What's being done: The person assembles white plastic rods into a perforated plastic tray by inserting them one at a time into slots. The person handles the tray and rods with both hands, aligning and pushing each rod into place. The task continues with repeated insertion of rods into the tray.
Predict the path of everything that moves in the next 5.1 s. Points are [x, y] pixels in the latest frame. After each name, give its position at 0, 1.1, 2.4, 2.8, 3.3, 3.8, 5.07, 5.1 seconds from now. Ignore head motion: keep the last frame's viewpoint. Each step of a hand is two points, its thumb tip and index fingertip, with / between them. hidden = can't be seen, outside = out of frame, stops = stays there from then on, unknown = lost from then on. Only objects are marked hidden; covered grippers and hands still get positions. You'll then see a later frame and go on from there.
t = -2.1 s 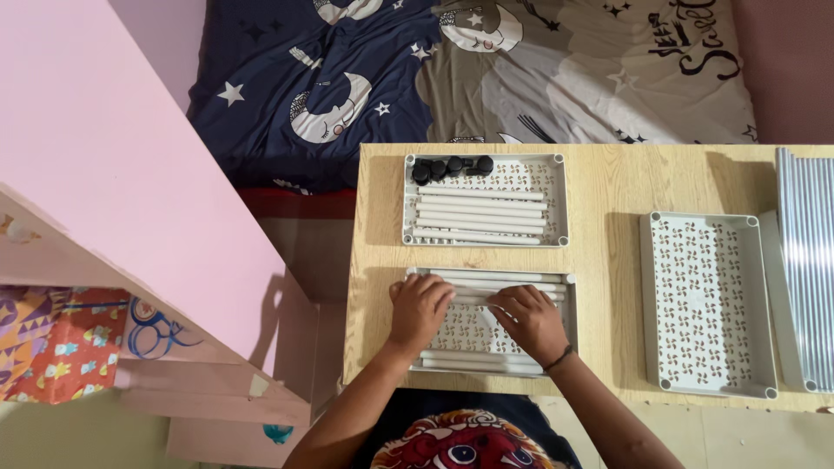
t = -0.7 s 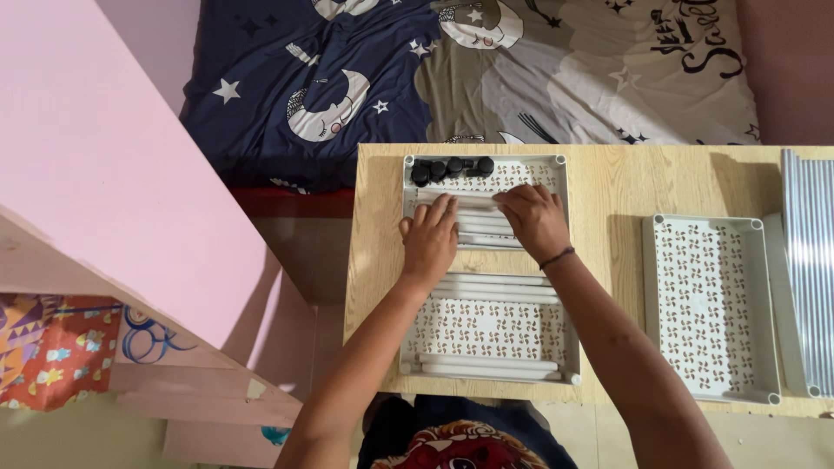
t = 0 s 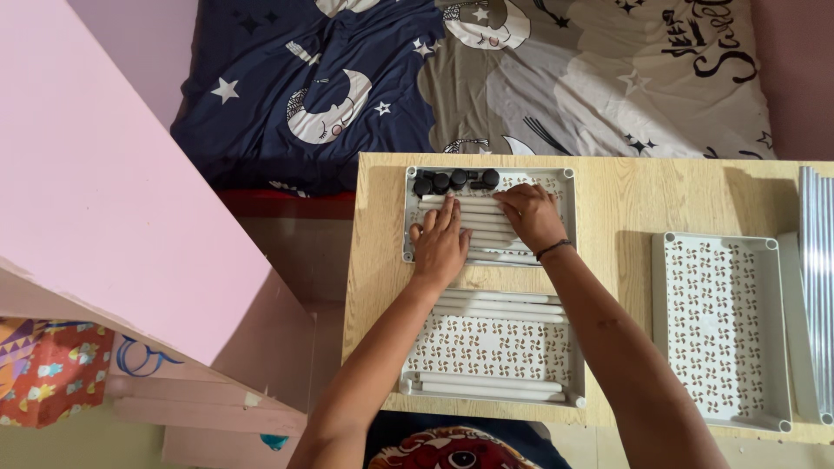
white plastic rod: [490, 382] [490, 382] [498, 311] [509, 213] [502, 196] [501, 195] [501, 186] [501, 186]
left hand: [468, 231]/[456, 204] [461, 327]/[460, 313] [462, 315]/[478, 309] [484, 244]/[475, 209] [482, 229]/[468, 195] [480, 235]/[469, 206] [459, 314]/[461, 304] [459, 315]/[461, 305]
right hand: [502, 206]/[498, 199] [499, 326]/[501, 314] [514, 315]/[514, 310] [520, 215]/[520, 208] [510, 201]/[508, 191] [514, 209]/[511, 196] [525, 318]/[524, 305] [525, 317]/[524, 305]

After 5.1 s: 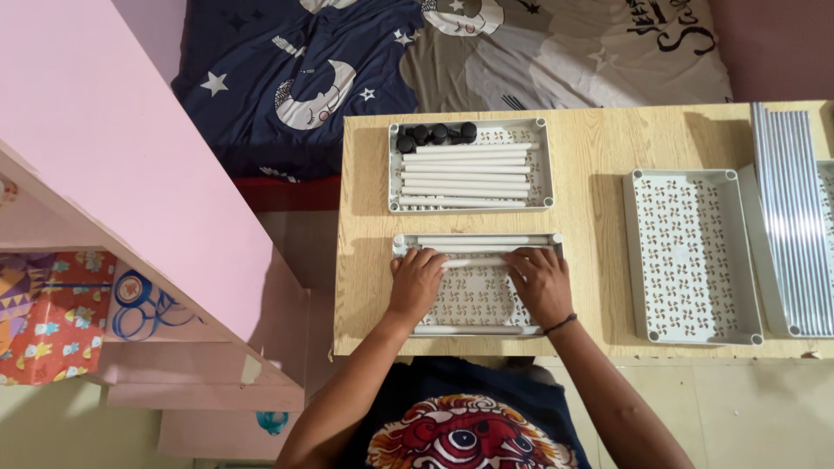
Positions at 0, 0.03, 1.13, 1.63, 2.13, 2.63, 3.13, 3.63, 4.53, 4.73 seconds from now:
white plastic rod: [477, 262] [477, 262] [459, 195] [467, 199] [467, 199] hidden hidden hidden hidden hidden
white plastic rod: [485, 249] [485, 249] [485, 249] [477, 254] [477, 248] [465, 177] [464, 178] [465, 189] stops
left hand: [445, 270]/[447, 260] [445, 270]/[446, 260] [418, 204]/[422, 194] [445, 270]/[448, 259] [440, 258]/[445, 248] [440, 205]/[427, 177] [437, 203]/[422, 181] [435, 220]/[429, 203] [445, 258]/[448, 247] [445, 262]/[448, 254]
right hand: [508, 267]/[507, 255] [508, 265]/[506, 256] [495, 202]/[492, 190] [513, 269]/[510, 257] [515, 259]/[509, 249] [500, 186]/[494, 177] [492, 185]/[484, 176] [504, 196]/[498, 185] [500, 255]/[497, 244] [501, 254]/[498, 245]

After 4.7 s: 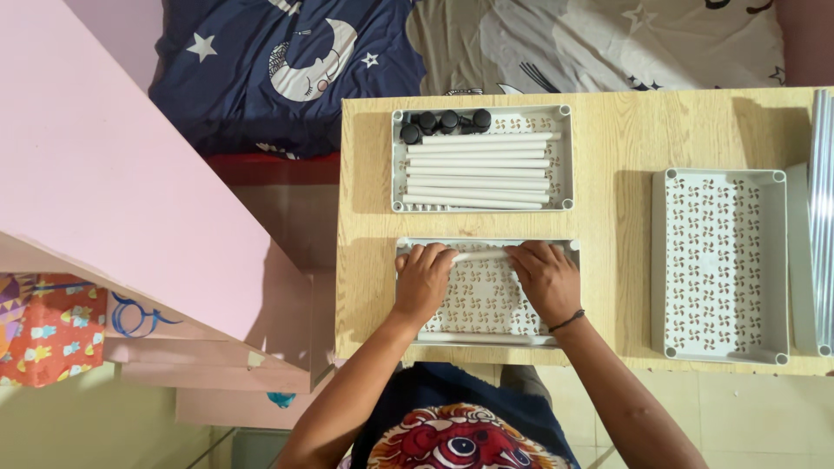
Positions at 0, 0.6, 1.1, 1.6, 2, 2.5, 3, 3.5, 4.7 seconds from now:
white plastic rod: [481, 254] [477, 190] [473, 176] [485, 174] [485, 174] [485, 174] [485, 174] hidden hidden
white plastic rod: [482, 339] [482, 339] [482, 339] [482, 339] [482, 339] [483, 332] [486, 284] [483, 156] [487, 175]
left hand: [451, 266]/[455, 257] [446, 201]/[449, 192] [438, 185]/[440, 176] [444, 214]/[442, 201] [460, 309]/[456, 296] [459, 333]/[462, 316] [466, 289]/[469, 280] [463, 180]/[457, 154] [424, 306]/[416, 278]
right hand: [511, 261]/[509, 251] [509, 194]/[509, 189] [500, 183]/[496, 174] [506, 201]/[504, 192] [508, 301]/[509, 295] [503, 335]/[499, 325] [505, 290]/[505, 280] [506, 163]/[505, 155] [543, 313]/[545, 287]

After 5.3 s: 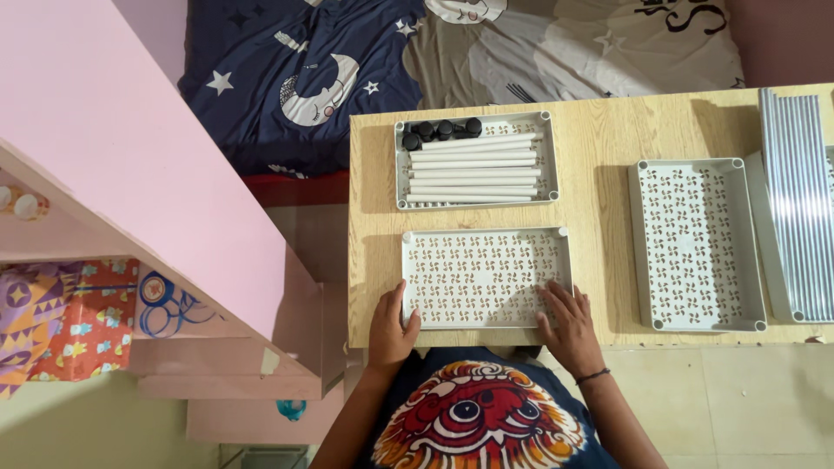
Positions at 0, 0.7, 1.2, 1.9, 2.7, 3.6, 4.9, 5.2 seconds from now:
white perforated plastic tray: [485, 279] [483, 286] [488, 292] [517, 252] [522, 278] [395, 270] [354, 263] [354, 261]
left hand: [418, 312]/[403, 280] [408, 313]/[399, 280] [435, 321]/[403, 307] [447, 280]/[431, 264] [527, 248]/[503, 232] [395, 250]/[372, 248] [380, 229]/[357, 225] [379, 228]/[358, 227]
right hand: [539, 315]/[543, 288] [542, 338]/[545, 330] [567, 307]/[576, 312] [588, 227]/[602, 215] [526, 195]/[525, 182] [378, 208]/[374, 183] [458, 193]/[457, 179] [459, 194]/[459, 179]

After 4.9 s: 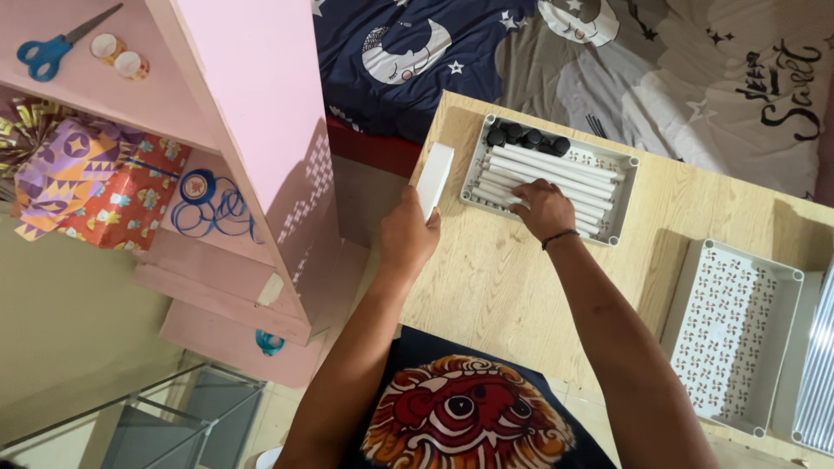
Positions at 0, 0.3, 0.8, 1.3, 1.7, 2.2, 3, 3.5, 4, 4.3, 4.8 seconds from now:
white perforated plastic tray: [410, 232] [410, 231] [412, 231] [413, 230] [412, 233] [414, 236] [421, 220] stops
white plastic rod: [545, 194] [545, 194] [542, 195] [511, 171] [506, 166] [506, 170] [504, 173] [500, 174] [502, 175] stops
left hand: [436, 211]/[416, 199] [436, 210]/[416, 202] [438, 210]/[417, 201] [437, 209]/[417, 200] [438, 210]/[416, 200] [441, 178]/[417, 183] [439, 137]/[439, 149] stops
right hand: [511, 208]/[516, 195] [512, 209]/[516, 195] [514, 196]/[517, 187] [491, 168]/[488, 156] [488, 164]/[487, 154] [482, 170]/[480, 157] [469, 161]/[480, 170] [461, 165]/[471, 163] [465, 162]/[472, 164] [471, 165]/[480, 165] [469, 162]/[481, 172]

